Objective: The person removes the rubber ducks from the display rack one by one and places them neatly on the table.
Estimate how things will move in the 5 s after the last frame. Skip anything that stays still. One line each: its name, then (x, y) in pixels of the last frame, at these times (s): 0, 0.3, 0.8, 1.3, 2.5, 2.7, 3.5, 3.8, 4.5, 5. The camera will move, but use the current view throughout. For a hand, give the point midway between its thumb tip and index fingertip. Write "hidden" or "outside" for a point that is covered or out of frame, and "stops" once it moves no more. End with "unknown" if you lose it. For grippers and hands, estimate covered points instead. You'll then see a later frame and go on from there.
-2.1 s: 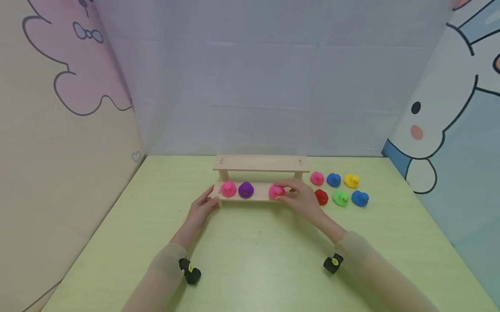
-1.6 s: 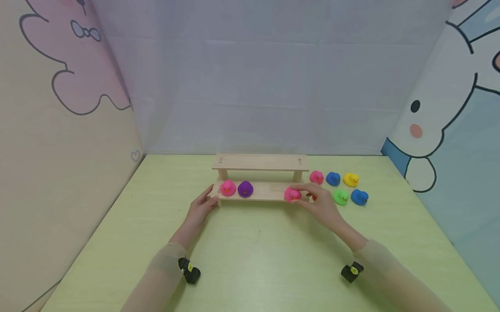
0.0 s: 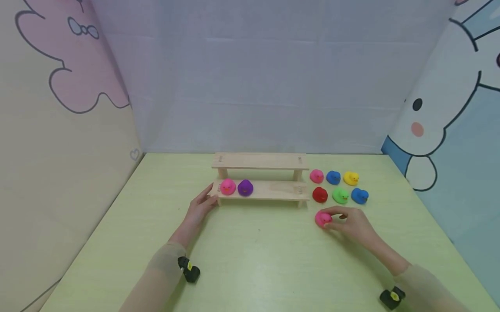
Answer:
right hand: (322, 219) (323, 220) (323, 221) (324, 216) (282, 196) (272, 191) (242, 185) stops

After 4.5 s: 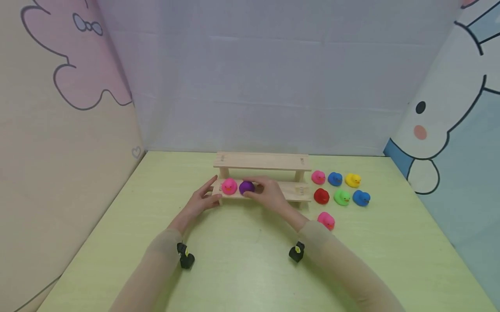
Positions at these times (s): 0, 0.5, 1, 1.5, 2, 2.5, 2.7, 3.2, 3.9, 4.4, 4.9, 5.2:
purple rubber duck: (247, 187) (248, 187) (255, 185) (272, 183) (300, 184) (325, 197) (336, 201) (350, 213) (350, 219) (350, 222) stops
right hand: (242, 187) (243, 186) (251, 183) (270, 180) (299, 182) (325, 194) (334, 198) (348, 209) (348, 216) stops

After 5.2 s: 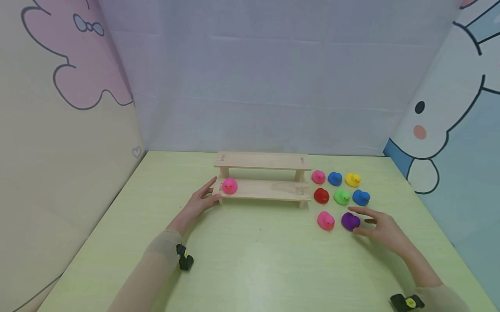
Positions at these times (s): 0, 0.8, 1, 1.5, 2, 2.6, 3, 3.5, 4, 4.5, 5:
pink rubber duck: (230, 185) (230, 185) (230, 185) (230, 185) (230, 185) (229, 185) (230, 186) (234, 184) (245, 184) (264, 187) (296, 191)
right hand: (348, 219) (334, 204) (319, 200) (274, 196) (240, 183) (224, 183) (224, 185) (227, 183) (239, 183) (261, 186) (294, 191)

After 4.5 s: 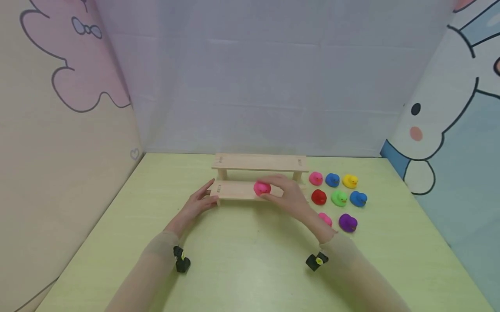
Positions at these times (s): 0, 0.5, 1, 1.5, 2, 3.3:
pink rubber duck: (262, 188) (294, 192) (333, 198) (364, 204) (376, 209) (371, 223)
right hand: (258, 188) (291, 193) (332, 200) (362, 204) (373, 209) (367, 221)

